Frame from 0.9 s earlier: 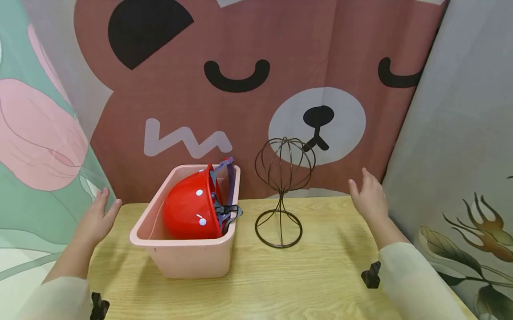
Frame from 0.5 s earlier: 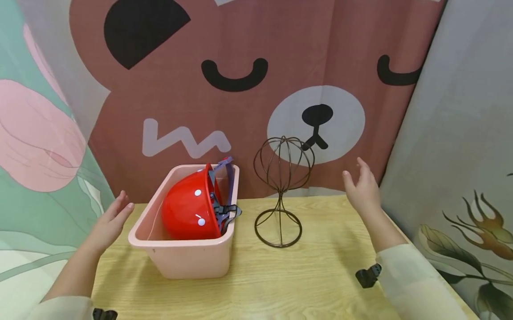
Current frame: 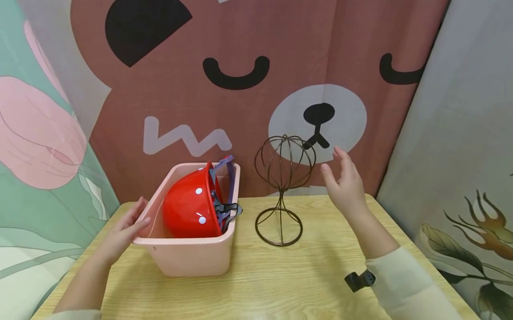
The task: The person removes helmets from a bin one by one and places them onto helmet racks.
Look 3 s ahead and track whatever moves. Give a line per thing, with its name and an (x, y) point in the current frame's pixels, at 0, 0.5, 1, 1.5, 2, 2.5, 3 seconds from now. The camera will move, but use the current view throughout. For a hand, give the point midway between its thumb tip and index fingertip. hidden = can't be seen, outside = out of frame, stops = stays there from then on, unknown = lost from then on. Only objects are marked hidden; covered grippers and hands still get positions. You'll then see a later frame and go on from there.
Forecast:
red hard hat: (193, 204) (193, 204) (193, 204) (191, 205) (191, 206) (193, 202) (189, 188)
right hand: (332, 155) (283, 165) (226, 187) (204, 189) (203, 188) (211, 181) (222, 168)

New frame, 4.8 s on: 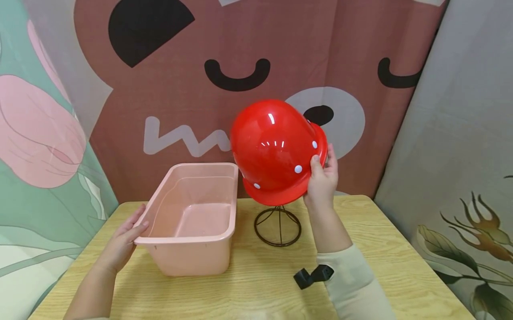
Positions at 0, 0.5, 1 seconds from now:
red hard hat: (277, 152) (286, 155) (289, 158)
right hand: (325, 146) (333, 153) (334, 163)

